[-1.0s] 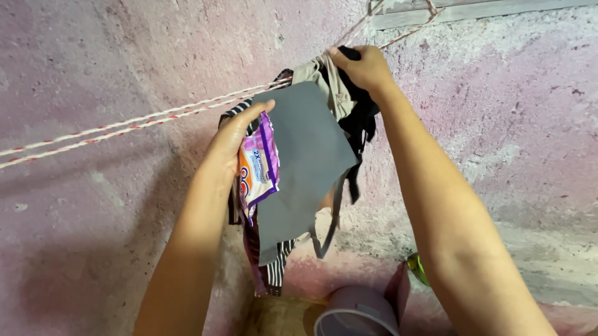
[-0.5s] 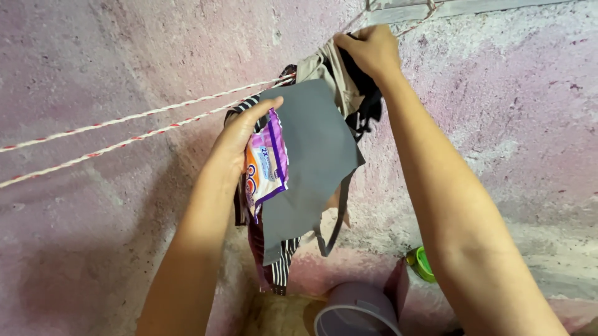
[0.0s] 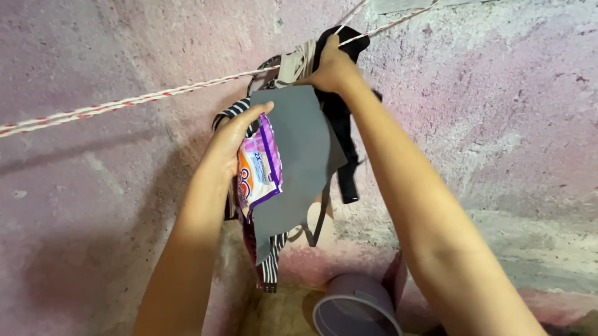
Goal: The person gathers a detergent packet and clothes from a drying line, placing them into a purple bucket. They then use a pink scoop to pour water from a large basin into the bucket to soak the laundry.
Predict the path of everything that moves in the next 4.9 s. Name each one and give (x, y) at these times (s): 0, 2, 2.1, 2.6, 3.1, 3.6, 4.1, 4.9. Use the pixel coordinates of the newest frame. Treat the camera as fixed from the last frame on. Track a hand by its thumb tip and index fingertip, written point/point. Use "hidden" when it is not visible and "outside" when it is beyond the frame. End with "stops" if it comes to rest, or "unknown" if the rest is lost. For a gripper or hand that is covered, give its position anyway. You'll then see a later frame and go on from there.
purple detergent packet: (259, 168) (265, 183) (267, 188) (270, 188) (277, 179) (283, 182) (285, 191) (285, 203)
grey and striped clothes bundle: (299, 163) (306, 170) (308, 179) (292, 184) (287, 174) (297, 167) (304, 178) (295, 227)
beige and black clothes bundle: (322, 75) hidden (390, 60) (355, 133) (353, 122) (376, 138) (386, 149) (355, 124)
left hand: (268, 105)/(270, 109) (275, 123)/(267, 130) (277, 127)/(267, 136) (282, 126)/(282, 126) (278, 119)/(280, 118) (281, 120)/(283, 115) (289, 129)/(290, 127) (284, 138)/(286, 136)

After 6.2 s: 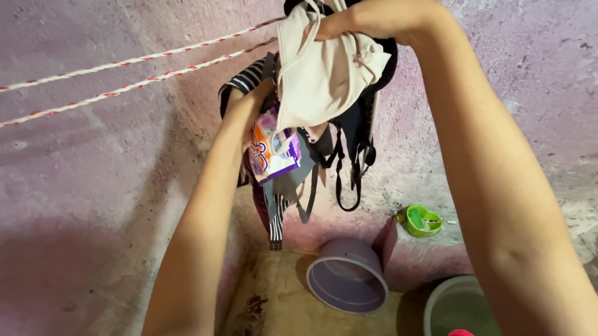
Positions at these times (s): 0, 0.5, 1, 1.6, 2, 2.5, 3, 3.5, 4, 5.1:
purple detergent packet: (274, 149) (281, 194) (304, 260) (320, 316) (325, 318) (336, 321) outside outside outside outside
grey and striped clothes bundle: (285, 177) (293, 170) (326, 225) (325, 252) (331, 256) (335, 252) (326, 268) (295, 285) (293, 303) (289, 305)
beige and black clothes bundle: (332, 79) (373, 138) (407, 247) (388, 256) (378, 263) (367, 266) (358, 279) (325, 287) (321, 299) (318, 296)
purple plastic bucket: (348, 276) (348, 276) (348, 276) (348, 276) (348, 276) (348, 276) (348, 276) (348, 276) (356, 259) (360, 263)
left hand: (273, 81)/(278, 84) (292, 136)/(292, 129) (322, 213)/(317, 206) (335, 262)/(328, 257) (337, 266)/(336, 261) (350, 254)/(364, 249) (352, 287)/(352, 273) (320, 297)/(321, 292) (316, 307)/(316, 300) (312, 309)/(310, 304)
right hand: (318, 37)/(314, 29) (373, 121)/(363, 65) (416, 241)/(415, 205) (392, 256)/(395, 227) (384, 258)/(387, 227) (369, 258)/(385, 226) (359, 268)/(360, 250) (385, 272)/(383, 270) (372, 315)/(375, 304) (371, 319)/(378, 306)

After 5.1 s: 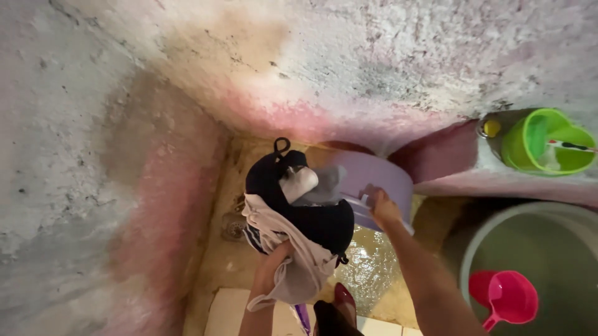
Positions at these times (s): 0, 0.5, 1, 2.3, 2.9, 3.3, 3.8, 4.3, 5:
purple detergent packet: (301, 315) (292, 320) (296, 325) (276, 335) outside (277, 333) outside outside outside
grey and striped clothes bundle: (256, 238) (249, 238) (251, 242) (223, 229) (228, 233) (235, 227) (241, 236) (228, 248) outside
beige and black clothes bundle: (299, 219) (292, 220) (294, 223) (274, 215) (290, 238) (291, 239) (294, 246) (292, 255) outside
purple plastic bucket: (369, 189) (372, 194) (367, 192) (380, 248) (395, 240) (389, 232) (382, 248) (355, 294) outside
left hand: (291, 242)/(288, 231) (280, 248)/(281, 235) (285, 249)/(283, 235) (267, 241)/(260, 217) (276, 256)/(276, 227) (279, 250)/(278, 228) (283, 259)/(283, 236) (270, 282)/(271, 244) outside
right hand: (371, 208)/(379, 194) (372, 206)/(382, 193) (374, 203)/(388, 181) (359, 183)/(367, 168) (389, 254)/(402, 225) (395, 259)/(408, 247) (379, 262)/(379, 242) (358, 310)/(377, 297) outside

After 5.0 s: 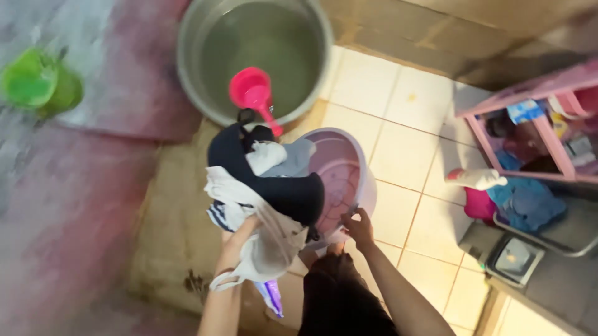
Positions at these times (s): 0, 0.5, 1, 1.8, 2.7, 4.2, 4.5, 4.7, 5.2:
purple detergent packet: (270, 295) (337, 190) (369, 154) (370, 144) (389, 124) (399, 125) (401, 127) (400, 128) (426, 161)
grey and striped clothes bundle: (222, 216) (328, 132) (380, 108) (367, 114) (371, 122) stops
beige and black clothes bundle: (266, 196) (356, 142) (404, 125) (389, 113) (393, 126) stops
purple plastic bucket: (332, 185) (391, 154) (379, 137) (378, 132) stops
left hand: (252, 219)/(249, 202) (363, 140)/(362, 129) (402, 126)/(407, 121) (388, 120)/(391, 122) (385, 96)/(387, 99) (385, 128)/(387, 128) (387, 132)/(389, 130) (395, 141)/(395, 142) (406, 172)/(408, 168)
right hand: (342, 215)/(348, 213) (376, 186)/(378, 185) (364, 179)/(363, 173) (399, 129)/(411, 121) (403, 121)/(397, 114) (402, 132)/(408, 126) (407, 134)/(421, 127) (420, 134)/(432, 133) (426, 156)/(434, 163)

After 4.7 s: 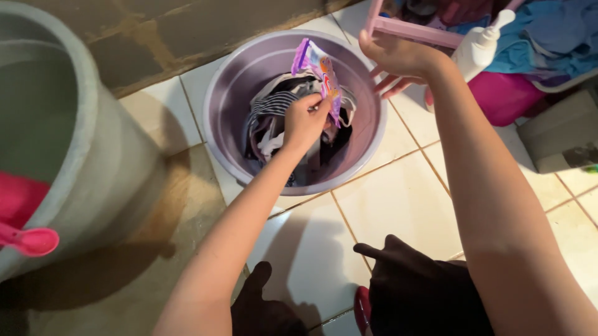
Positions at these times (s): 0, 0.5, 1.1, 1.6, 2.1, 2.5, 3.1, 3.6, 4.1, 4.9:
purple detergent packet: (320, 77) (403, 86) (434, 126) (417, 102) stops
purple plastic bucket: (295, 113) (295, 113) (304, 119) (308, 117) (311, 121) (234, 100) stops
pink water scoop: (19, 205) (19, 205) (19, 205) (19, 205) (19, 205) (19, 205) outside outside (43, 159) outside
left hand: (333, 99)/(334, 102) (401, 125)/(398, 117) (359, 197)/(357, 172) (363, 194)/(363, 167) (357, 175)/(346, 159) (238, 134)/(211, 119) outside outside outside (18, 136)/(24, 133)
right hand: (357, 39)/(370, 40) (401, 78)/(419, 79) (445, 122)/(448, 116) (448, 118)/(468, 103) (362, 77)/(365, 76) (203, 108)/(215, 103) outside/(50, 195) outside/(27, 143) (95, 182)/(94, 179) (28, 39)/(22, 69)

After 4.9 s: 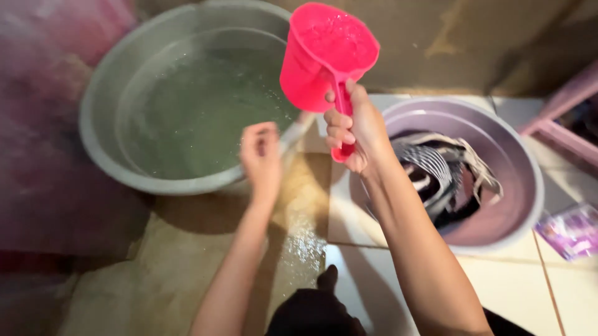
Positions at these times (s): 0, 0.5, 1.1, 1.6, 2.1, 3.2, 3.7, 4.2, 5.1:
pink water scoop: (326, 56) (391, 103) (412, 110) (388, 83) (262, 88) (342, 74) (416, 111) (438, 115) (270, 138)
left hand: (272, 129)/(274, 128) (368, 154)/(373, 148) (387, 168)/(400, 160) (359, 149)/(367, 143) (313, 148)/(317, 147) (345, 164)/(345, 172) (395, 151)/(418, 165) (405, 155)/(414, 158) (343, 157)/(347, 157)
right hand: (349, 84)/(332, 100) (412, 130)/(397, 140) (416, 159)/(417, 163) (397, 124)/(373, 133) (270, 130)/(272, 129) (368, 109)/(347, 127) (434, 157)/(432, 169) (441, 170)/(445, 179) (277, 161)/(275, 157)

